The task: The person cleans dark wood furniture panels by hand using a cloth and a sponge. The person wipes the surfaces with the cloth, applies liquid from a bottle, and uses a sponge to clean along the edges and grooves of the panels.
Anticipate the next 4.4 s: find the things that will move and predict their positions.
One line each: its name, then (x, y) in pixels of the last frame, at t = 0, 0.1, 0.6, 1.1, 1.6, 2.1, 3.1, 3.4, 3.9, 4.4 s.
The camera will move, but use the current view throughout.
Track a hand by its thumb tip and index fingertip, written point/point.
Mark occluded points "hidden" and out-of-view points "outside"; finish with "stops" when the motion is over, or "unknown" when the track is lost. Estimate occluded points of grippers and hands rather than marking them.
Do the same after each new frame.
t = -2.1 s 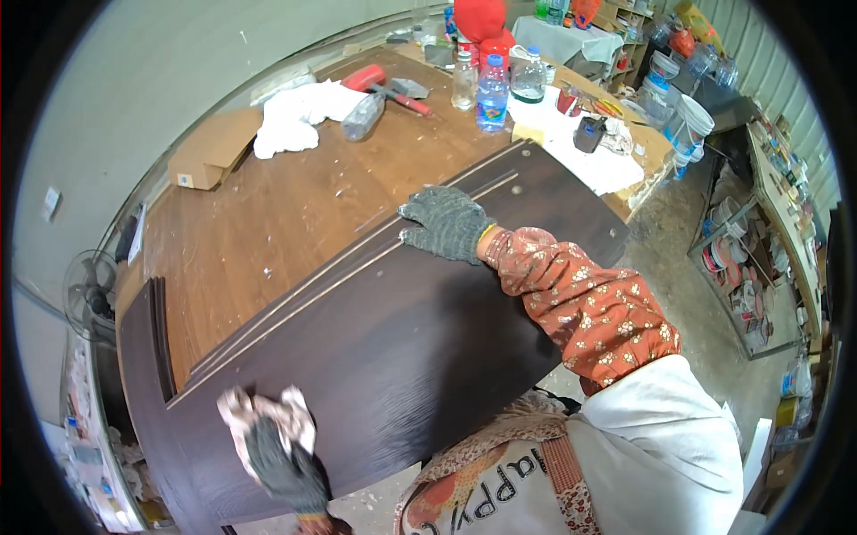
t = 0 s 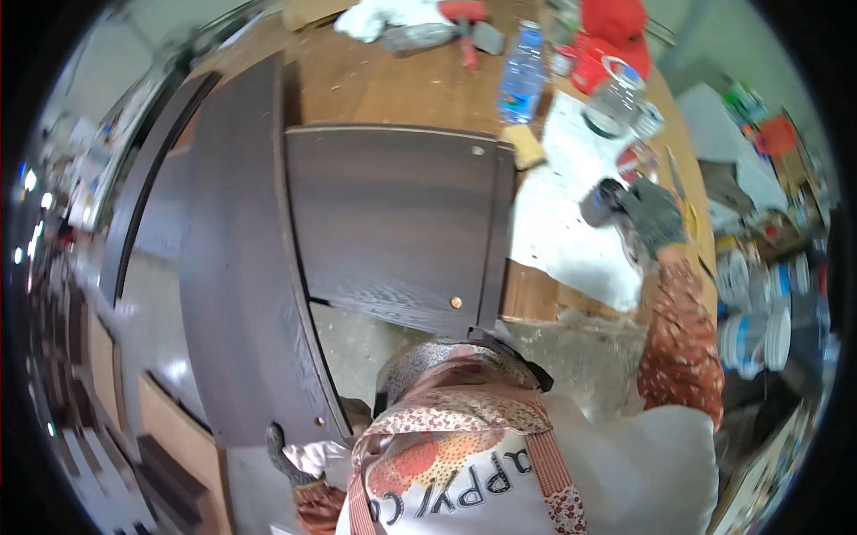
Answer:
dark wood panel with groove: (238, 247) (235, 254) (222, 259) (223, 246) (232, 244) (256, 241) (241, 214) (239, 192) (216, 229) (189, 254)
stained pale cloth: (315, 455) (311, 467) (245, 476) (189, 436) (195, 439) (255, 467) hidden hidden (167, 350) (163, 388)
flat metal scraper blade: hidden hidden (667, 172) (619, 184) (273, 179) (275, 177) (518, 150) (625, 217) hidden hidden
yellow sponge: (524, 146) (524, 146) (524, 146) (524, 146) (524, 146) (524, 146) (524, 146) (524, 146) (524, 146) (511, 114)
left hand: (268, 431)/(277, 411) (265, 444)/(273, 420) (210, 449)/(219, 433) (168, 404)/(178, 392) (171, 410)/(179, 402) (221, 461)/(219, 453) (163, 396)/(159, 399) (145, 338)/(145, 342) (180, 357)/(154, 342) (188, 404)/(165, 383)
right hand: (625, 203)/(625, 197) (629, 201)/(634, 195) (666, 202)/(672, 189) (635, 195)/(627, 192) (290, 162)/(289, 173) (287, 152)/(287, 163) (539, 171)/(541, 158) (635, 223)/(652, 221) (514, 181)/(517, 149) (501, 127)/(517, 101)

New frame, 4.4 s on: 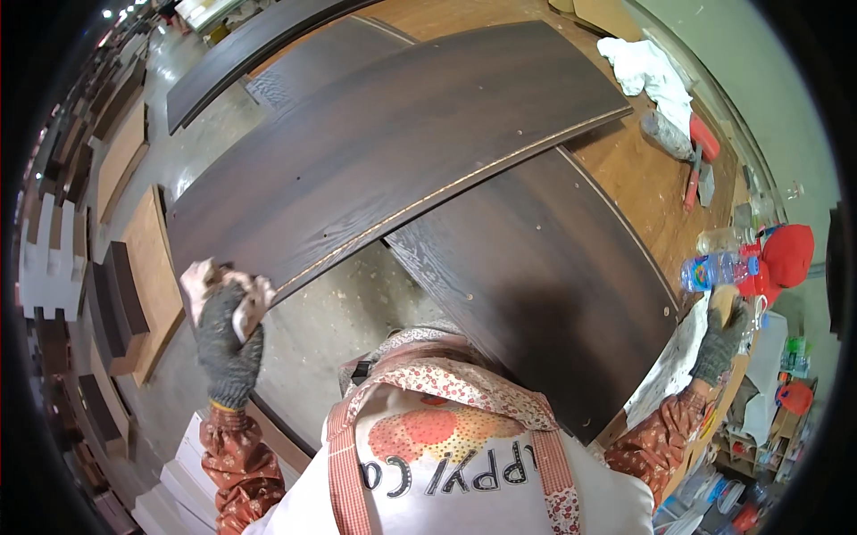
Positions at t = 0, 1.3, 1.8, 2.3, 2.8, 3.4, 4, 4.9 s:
dark wood panel with groove: (375, 150) (447, 89) (358, 182) (370, 172) (321, 198) (313, 204) (292, 224) (329, 198)
stained pale cloth: (225, 292) (528, 118) (203, 364) (276, 397) (281, 389) (287, 386) (286, 387) hidden
yellow sponge: (723, 302) (621, 154) (527, 116) (290, 296) (256, 360) (288, 353) (277, 328) hidden
left hand: (252, 330)/(236, 292) (536, 166)/(549, 140) (233, 376)/(212, 358) (250, 379)/(244, 360) (275, 383)/(259, 356) (282, 387)/(266, 355) (281, 388)/(264, 348) (313, 385)/(297, 360)
right hand: (711, 301)/(728, 292) (612, 157)/(619, 151) (533, 136)/(529, 94) (329, 306)/(289, 270) (291, 352)/(239, 352) (332, 343)/(278, 334) (281, 327)/(282, 281) (268, 394)/(243, 387)

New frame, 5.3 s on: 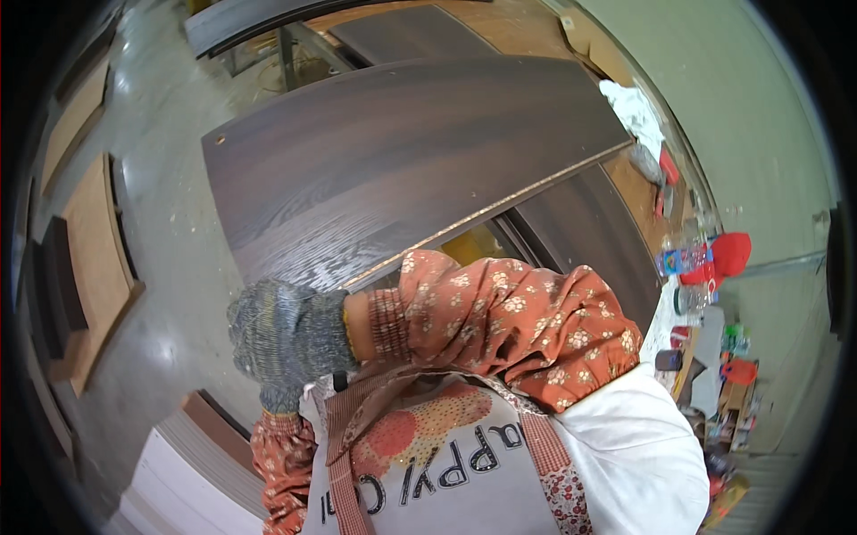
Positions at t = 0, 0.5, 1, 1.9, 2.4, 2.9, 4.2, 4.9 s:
dark wood panel with groove: (408, 154) (389, 166) (384, 156) (411, 132) (411, 122) (406, 119) (411, 109) (411, 125)
stained pale cloth: hidden (331, 336) (308, 310) (233, 209) (239, 196) (246, 197) (256, 184) (238, 205)
yellow sponge: hidden (525, 180) hidden hidden hidden hidden hidden (677, 247)
left hand: (305, 337)/(285, 318) (289, 347)/(277, 331) (244, 286)/(281, 283) (223, 144)/(237, 156) (226, 133)/(239, 143) (234, 129)/(248, 139) (256, 119)/(268, 128) (229, 84)/(233, 88)
right hand: (269, 369)/(270, 364) (523, 199)/(511, 190) (398, 243)/(398, 242) (566, 211)/(565, 201) (610, 212)/(608, 207) (602, 208)/(602, 209) (616, 210)/(617, 211) (661, 258)/(661, 253)

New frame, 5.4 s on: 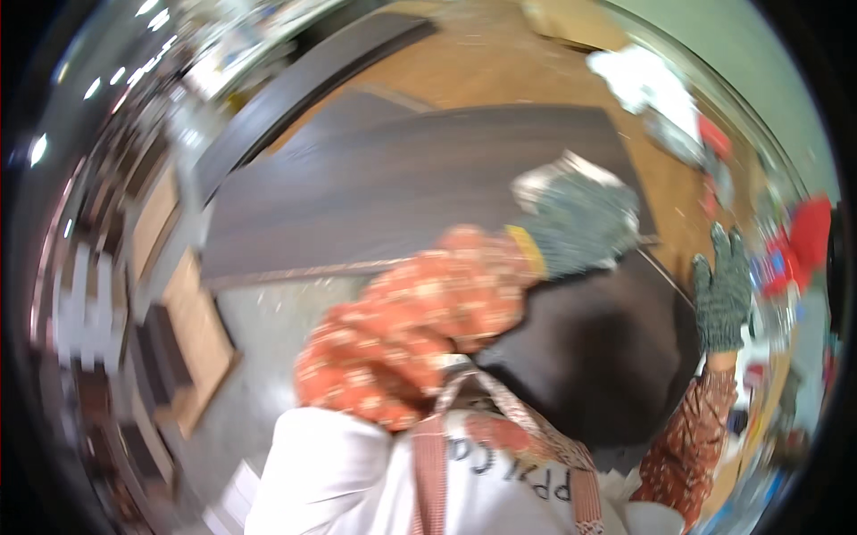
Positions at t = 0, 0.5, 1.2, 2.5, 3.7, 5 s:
dark wood panel with groove: (415, 187) (415, 187) (415, 187) (415, 187) (415, 187) (436, 195)
stained pale cloth: (569, 187) (234, 281) (170, 299) (548, 197) (713, 336) (713, 336)
yellow sponge: hidden hidden hidden (672, 231) (672, 231) (200, 237)
left hand: (595, 240)/(595, 208) (265, 300)/(251, 289) (188, 297)/(189, 288) (253, 281)/(262, 255) (327, 279)/(342, 252) (203, 275)/(190, 251)
right hand: (697, 253)/(711, 220) (607, 197)/(611, 171) (633, 191)/(647, 175) (545, 221)/(547, 175) (682, 256)/(696, 222) (212, 246)/(208, 222)

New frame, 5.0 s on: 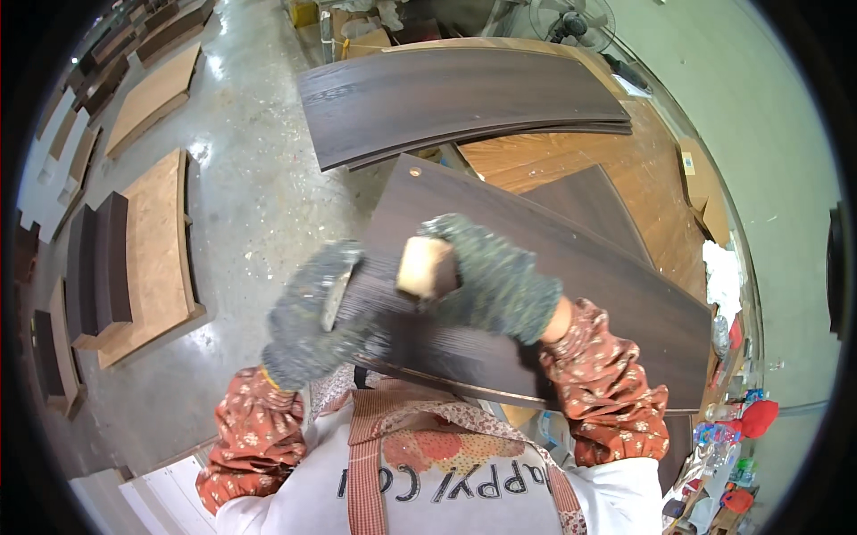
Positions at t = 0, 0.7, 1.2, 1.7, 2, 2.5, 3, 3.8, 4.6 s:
dark wood panel with groove: (562, 288) (548, 294) (549, 292) (550, 292) (551, 295) (547, 296) (555, 313) (546, 277) (558, 307)
yellow sponge: (424, 267) (450, 190) (426, 164) (433, 160) (419, 167) (441, 156) (417, 151) (669, 441) hidden
left hand: (362, 311)/(349, 256) (368, 272)/(354, 232) (372, 297)/(372, 270) (374, 296)/(375, 275) (373, 294)/(373, 273) (376, 297)/(378, 276) (368, 289)/(373, 258) (384, 145)/(390, 158) (364, 223)/(382, 238)
right hand: (438, 294)/(441, 245) (447, 203)/(456, 179) (435, 172)/(426, 152) (444, 163)/(432, 150) (423, 171)/(422, 153) (447, 160)/(450, 143) (420, 157)/(430, 153) (665, 442)/(683, 444) (679, 476)/(696, 486)

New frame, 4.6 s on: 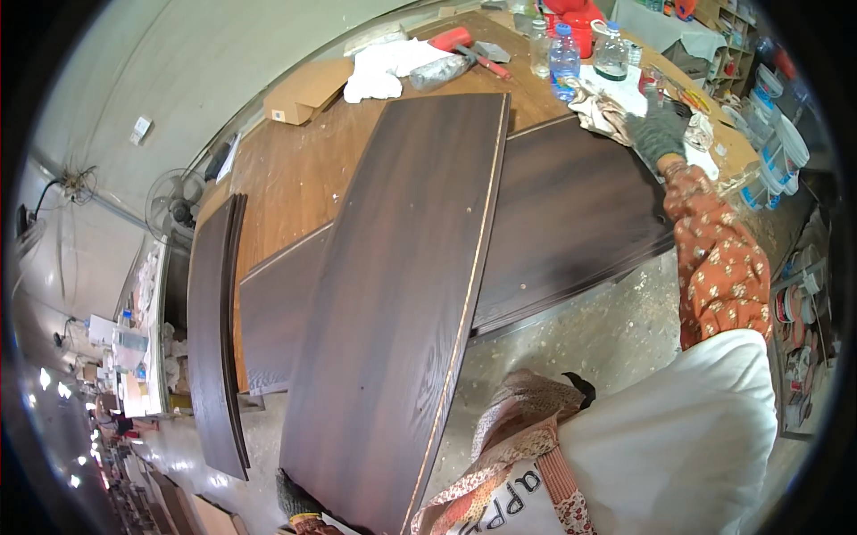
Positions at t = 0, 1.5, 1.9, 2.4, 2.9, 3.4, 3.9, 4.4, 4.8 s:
dark wood panel with groove: (395, 288) (422, 198) stops
stained pale cloth: (601, 112) (558, 104) (548, 155) (525, 179) (476, 177) (517, 175) (527, 144) (526, 153) (511, 157)
blue-labelled plastic bottle with blue cap: (564, 63) (564, 63) (564, 63) (564, 63) (548, 67) (552, 121) (545, 99) (561, 63) (560, 68)
left hand: (278, 467)/(296, 452) (470, 342)/(439, 293) (533, 178)/(496, 142) (494, 191)/(487, 182) (467, 217)/(459, 191) (497, 174)/(484, 165) (487, 138)/(502, 126) (489, 150)/(501, 138) (470, 164)/(485, 146)
right hand: (631, 119)/(651, 85) (587, 97)/(580, 71) (549, 175)/(522, 154) (570, 74)/(599, 46) (541, 87)/(541, 52) (554, 124)/(524, 113) (555, 97)/(526, 79) (551, 72)/(562, 42) (576, 96)/(569, 82)

